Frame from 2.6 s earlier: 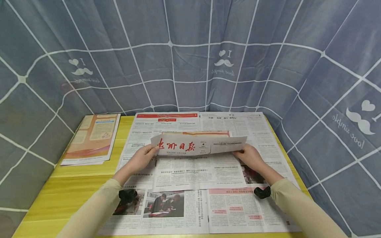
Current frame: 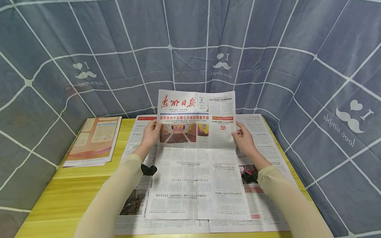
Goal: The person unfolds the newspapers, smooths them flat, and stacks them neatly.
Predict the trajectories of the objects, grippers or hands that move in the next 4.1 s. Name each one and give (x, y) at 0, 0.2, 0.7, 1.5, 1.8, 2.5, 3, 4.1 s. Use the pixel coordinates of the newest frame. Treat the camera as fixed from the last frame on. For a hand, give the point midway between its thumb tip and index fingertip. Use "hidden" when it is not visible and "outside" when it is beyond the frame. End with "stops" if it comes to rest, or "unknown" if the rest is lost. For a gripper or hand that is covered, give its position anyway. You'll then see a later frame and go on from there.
newspaper with red masthead: (197, 153) (198, 156) (200, 159) (201, 162) stops
left hand: (158, 121) (161, 125) (161, 131) (162, 135) (161, 137) (187, 143) (208, 163) (209, 164)
right hand: (232, 126) (233, 127) (233, 128) (233, 134) (232, 134) (232, 134) (236, 137) (235, 149)

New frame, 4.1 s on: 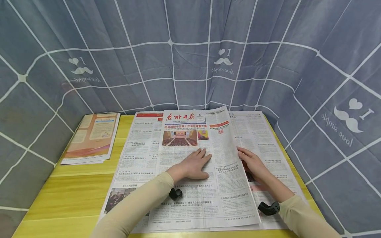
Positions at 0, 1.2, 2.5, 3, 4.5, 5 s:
newspaper with red masthead: (200, 163) (201, 163) (202, 161) (204, 161) (210, 165) (210, 163)
left hand: (209, 165) (220, 147) (212, 146) (213, 146) (211, 141) (202, 135)

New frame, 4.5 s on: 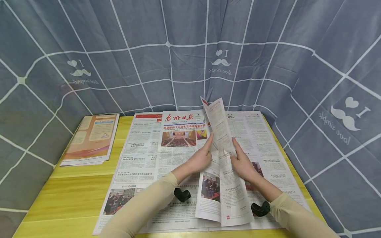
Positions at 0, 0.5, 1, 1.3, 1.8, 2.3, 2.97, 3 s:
newspaper with red masthead: (208, 165) (209, 163) (207, 163) (205, 162) (203, 161) (195, 161) (189, 163) (189, 163)
left hand: (209, 141) (200, 135) (185, 128) (175, 127) (159, 128) (143, 132) (127, 134) (126, 134)
right hand: (232, 145) (234, 144) (240, 141) (246, 140) (252, 139) (258, 141) (271, 142) (271, 142)

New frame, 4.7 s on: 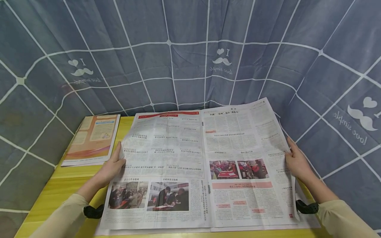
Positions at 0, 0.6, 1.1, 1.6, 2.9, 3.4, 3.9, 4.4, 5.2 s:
newspaper with red masthead: (203, 161) (206, 161) (208, 160) (210, 157) (212, 155) (216, 158) stops
left hand: (120, 150) (121, 153) (123, 154) (124, 157) (126, 159) (125, 160) (113, 152) (93, 153) (76, 158)
right hand: (287, 144) (287, 148) (281, 151) (283, 161) (283, 160) (253, 158) (223, 156) (196, 160) (160, 162)

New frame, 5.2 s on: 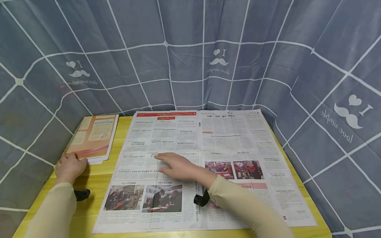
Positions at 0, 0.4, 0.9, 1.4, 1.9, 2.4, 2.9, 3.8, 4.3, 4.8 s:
orange folded newspaper: (91, 139) (92, 139) (92, 139) (92, 137) (92, 129) (119, 121) (163, 127) (185, 136) (197, 145) (200, 148)
left hand: (74, 157) (72, 160) (66, 161) (66, 156) (60, 146) (90, 136) (132, 138) (162, 144) (176, 149) (181, 153)
right hand: (154, 163) (148, 161) (150, 162) (155, 159) (161, 155) (165, 145) (176, 136) (201, 140) (213, 147) (216, 149)

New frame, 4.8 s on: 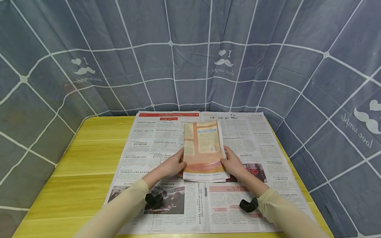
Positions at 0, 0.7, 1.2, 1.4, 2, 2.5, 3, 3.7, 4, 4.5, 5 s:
orange folded newspaper: (204, 150) (203, 150) (202, 150) (202, 149) (201, 149) (199, 146) (194, 147) (187, 146) (183, 147) (182, 150) (182, 151)
right hand: (219, 151) (220, 151) (217, 152) (216, 155) (213, 164) (206, 155) (189, 152) (172, 158) (182, 155) (211, 147) (222, 147)

